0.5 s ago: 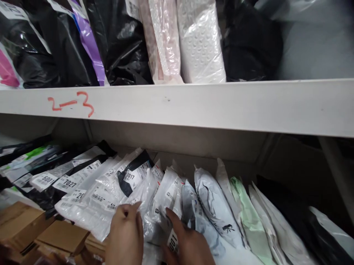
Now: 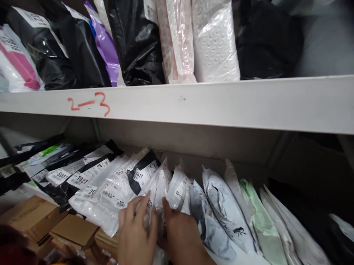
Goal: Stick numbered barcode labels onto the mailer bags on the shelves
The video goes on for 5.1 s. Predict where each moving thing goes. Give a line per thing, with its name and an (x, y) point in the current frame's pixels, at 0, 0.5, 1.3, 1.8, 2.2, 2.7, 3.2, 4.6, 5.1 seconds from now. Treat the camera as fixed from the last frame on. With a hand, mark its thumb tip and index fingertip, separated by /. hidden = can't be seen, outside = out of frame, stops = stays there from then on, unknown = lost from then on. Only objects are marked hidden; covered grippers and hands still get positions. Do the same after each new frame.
strip of numbered barcode labels: (177, 231) (174, 223) (187, 260) (176, 260) (166, 262) (154, 255) (157, 249) hidden (167, 262)
barcode label 4001: hidden hidden hidden (172, 243) (166, 238) (152, 245) (156, 233) hidden (144, 222)
barcode label 4002: hidden hidden hidden outside (167, 264) outside (159, 257) hidden (170, 232)
translucent white mailer bag: (155, 190) (154, 191) (158, 198) (157, 198) (156, 199) (157, 199) (155, 197) (162, 186) (182, 186)
left hand: (151, 209)/(151, 193) (152, 210)/(150, 198) (146, 203)/(143, 200) (143, 209)/(145, 197) (143, 212)/(147, 203) (140, 210)/(150, 196) (142, 209)/(150, 197) (174, 209)/(168, 208) (163, 210)/(172, 205)
right hand: (163, 233)/(163, 197) (171, 231)/(167, 200) (180, 218)/(177, 207) (180, 230)/(178, 221) (173, 235)/(171, 228) (161, 231)/(169, 210) (164, 225)/(168, 208) unknown

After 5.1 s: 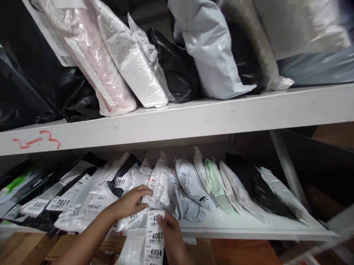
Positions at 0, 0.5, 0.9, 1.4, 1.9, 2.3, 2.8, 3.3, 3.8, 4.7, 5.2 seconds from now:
strip of numbered barcode labels: (155, 239) (150, 240) (147, 241) (156, 246) (148, 227) (147, 225) (150, 229) (160, 228) (168, 228) (160, 234) (160, 235)
barcode label 4002: (155, 218) (149, 209) (149, 212) (152, 216) hidden hidden hidden hidden hidden hidden hidden
barcode label 4003: (155, 236) (152, 224) (149, 225) (156, 233) (156, 200) (154, 197) (155, 196) (154, 201) (154, 208) stops
barcode label 4004: (154, 253) (151, 238) (146, 243) (158, 253) (150, 215) (148, 212) (149, 207) (162, 211) (174, 214) (160, 205) (158, 203)
barcode label 4005: hidden (150, 253) (145, 256) (146, 246) (147, 234) (147, 228) (150, 220) (160, 229) (167, 232) (159, 221) (159, 221)
barcode label 4006: hidden (149, 264) outside (145, 258) (146, 248) (147, 240) (149, 237) (159, 248) (159, 244) (159, 238) (159, 238)
barcode label 4007: hidden hidden hidden hidden hidden (147, 251) (148, 247) hidden hidden (161, 252) (161, 253)
small white mailer bag: (158, 184) (156, 182) (157, 181) (157, 179) (157, 177) (152, 178) hidden hidden hidden hidden hidden
white mailer bag with red logo: (165, 190) (165, 190) (165, 190) (165, 190) (165, 190) (165, 190) (160, 181) (158, 183) stops
left hand: (147, 204)/(154, 197) (150, 196)/(153, 198) (146, 206)/(153, 199) (149, 206)/(152, 194) (152, 189)/(153, 187) (151, 185)/(150, 195) (152, 191)/(152, 195) (153, 190)/(157, 187) (158, 188)/(154, 193) (160, 195)/(159, 199) (161, 196)/(159, 201)
right hand: (157, 214)/(153, 217) (151, 204)/(154, 217) (147, 210)/(149, 219) (157, 239)/(155, 244) (155, 197)/(150, 199) (152, 196)/(148, 192) (150, 195)/(152, 205) (164, 216)/(160, 214) (173, 218)/(169, 214) (160, 206)/(157, 208) unknown

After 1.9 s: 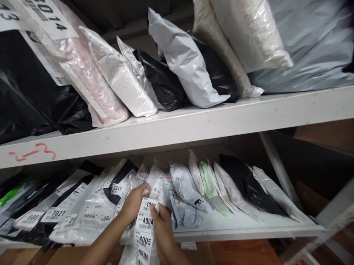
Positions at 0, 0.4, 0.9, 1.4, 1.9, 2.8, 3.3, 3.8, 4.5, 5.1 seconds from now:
strip of numbered barcode labels: (145, 234) (145, 232) (147, 236) (157, 235) (165, 234) (158, 241) (158, 241) (157, 242) (162, 243) hidden
barcode label 4003: (149, 205) (148, 202) (149, 202) (148, 207) (147, 213) stops
barcode label 4004: (146, 222) (145, 218) (146, 214) (158, 216) (170, 219) (157, 210) (155, 208) (157, 211) (159, 218) hidden
barcode label 4005: (144, 241) (144, 235) (147, 227) (157, 235) (164, 237) (156, 227) (156, 227) (157, 228) (161, 235) hidden
barcode label 4006: (143, 255) (144, 248) (147, 244) (156, 255) (156, 251) (157, 244) (157, 245) (157, 246) (163, 258) hidden
barcode label 4007: hidden (145, 259) (146, 255) hidden hidden (159, 259) (159, 261) (159, 262) hidden hidden
white mailer bag with red logo: (163, 190) (163, 190) (156, 187) (154, 188) (154, 192) (153, 192) (153, 191) (154, 192) (155, 192) (156, 185)
left hand: (149, 195)/(150, 193) (147, 190)/(147, 201) (148, 197)/(149, 201) (150, 196)/(154, 193) (155, 193)/(151, 199) (156, 201)/(156, 204) (158, 201)/(156, 207) (158, 207)/(156, 206) (158, 206)/(156, 207) (164, 196)/(163, 191)
right hand: (151, 203)/(147, 205) (149, 202)/(145, 198) (147, 201)/(149, 211) (161, 222)/(157, 220) (169, 223)/(166, 219) (156, 211)/(154, 214) unknown

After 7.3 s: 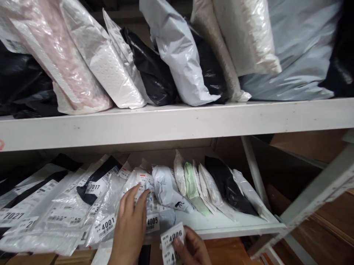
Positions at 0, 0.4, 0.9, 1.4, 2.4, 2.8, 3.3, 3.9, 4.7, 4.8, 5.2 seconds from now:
strip of numbered barcode labels: (172, 246) (166, 228) (168, 228) (177, 231) (170, 225) (177, 224) (147, 235) (202, 237) (194, 231) (193, 229) (190, 230)
barcode label 4006: (173, 237) (169, 192) (173, 191) (173, 192) stops
barcode label 4007: (174, 257) (166, 207) (170, 205) (179, 218) (174, 188) (172, 187) hidden hidden hidden hidden hidden
barcode label 4008: hidden hidden hidden hidden (174, 201) (175, 201) (184, 209) (196, 220) (194, 211) (192, 206) (189, 198)
barcode label 4010: hidden hidden hidden hidden hidden hidden hidden (202, 239) (192, 230) (191, 224) (186, 214)
barcode label 4011: hidden hidden hidden hidden hidden hidden hidden hidden (197, 251) (194, 246) (191, 234)
pale blue mailer bag with black print: (169, 189) (164, 179) (164, 182) (164, 181) (171, 190) (188, 193) stops
thin off-white mailer bag: (179, 172) (179, 172) (179, 172) (182, 167) (177, 170) (177, 170) (178, 172) (176, 165) (187, 167) stops
light green mailer bag: (193, 188) (193, 188) (193, 188) (193, 188) (193, 188) (193, 188) (193, 188) (189, 179) (187, 188) (187, 187) (186, 182)
left hand: (147, 204)/(152, 191) (168, 189)/(167, 191) (167, 186)/(167, 189) (180, 181)/(180, 171) (178, 185)/(175, 190) (176, 185)/(175, 188) (173, 186)/(173, 177) (192, 183)/(179, 179) (187, 176)/(188, 181) (186, 173)/(187, 181) (190, 199)/(186, 197)
right hand: (173, 230)/(170, 227) (170, 193)/(169, 206) (172, 200)/(168, 204) (182, 226)/(177, 229) (179, 189)/(176, 201) (183, 196)/(177, 211) (135, 240)/(144, 230) (204, 222)/(207, 229) (201, 215)/(194, 214) (197, 209)/(191, 208) (196, 200)/(191, 211)

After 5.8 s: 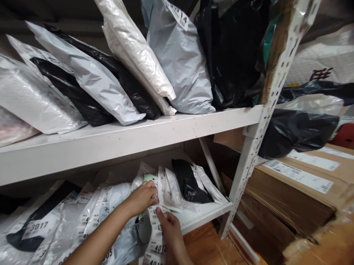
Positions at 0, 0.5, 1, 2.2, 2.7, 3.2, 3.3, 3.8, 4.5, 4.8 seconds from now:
strip of numbered barcode labels: (157, 237) (173, 253) (169, 241) (172, 251) (173, 250) (166, 240) (162, 243) (180, 259) (183, 233) (186, 236)
barcode label 4010: (163, 234) (171, 242) (169, 214) (161, 210) stops
barcode label 4011: hidden hidden (170, 232) (170, 235) (171, 215) (168, 202) (168, 202) hidden hidden hidden
barcode label 4012: (158, 248) (164, 250) (171, 253) (174, 258) (173, 233) (169, 217) (166, 216) (178, 247) (180, 201) (180, 201)
barcode label 4013: hidden hidden outside hidden (175, 253) (167, 233) (165, 232) outside (181, 213) (183, 214)
barcode label 4014: hidden hidden hidden hidden outside (166, 252) (161, 248) hidden hidden hidden
slim white mailer bag: (161, 186) (162, 188) (165, 189) (164, 196) (164, 188) stops
left hand: (156, 199)/(154, 202) (155, 201)/(162, 193) (155, 204)/(162, 212) (162, 200)/(167, 190) (163, 207)/(167, 213) (165, 199)/(170, 201) (166, 198)/(170, 201) (167, 198)/(176, 189) (179, 195)/(178, 198) (178, 196)/(177, 199)
right hand: (159, 208)/(161, 224) (175, 254)/(170, 253) (171, 218)/(166, 216) (171, 244)/(174, 242) (174, 218)/(169, 220) (171, 206)/(173, 220) (170, 209)/(169, 218) (182, 255)/(180, 241) (184, 200)/(184, 213) (186, 209)/(187, 222)

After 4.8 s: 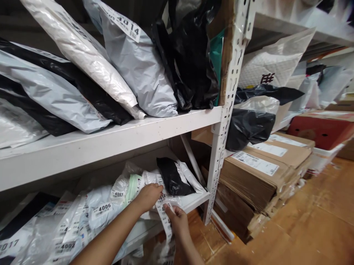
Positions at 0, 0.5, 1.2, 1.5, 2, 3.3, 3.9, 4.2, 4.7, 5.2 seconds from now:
strip of numbered barcode labels: (166, 228) (167, 242) (177, 220) (176, 218) (185, 223) (213, 213) (203, 207) (201, 209) (203, 211) (204, 215)
barcode label 4013: (164, 209) (165, 231) (177, 187) (173, 186) stops
barcode label 4014: hidden hidden (174, 199) (178, 206) (184, 219) (211, 196) (200, 187) (199, 185) (197, 187) (194, 185)
left hand: (160, 193)/(161, 195) (160, 197)/(160, 192) (176, 181)/(174, 188) (173, 184)/(173, 187) (169, 184)/(170, 174) (198, 183)/(197, 182) (196, 174)/(197, 180) (197, 186)/(196, 184) (195, 185)/(194, 184) (192, 183)/(191, 181)
right hand: (166, 204)/(169, 215) (168, 234)/(171, 243) (175, 188)/(173, 193) (175, 189)/(179, 200) (192, 215)/(194, 227) (214, 195)/(210, 196) (204, 184)/(200, 190) (201, 182)/(202, 194) (202, 186)/(207, 199) (208, 198)/(208, 204)

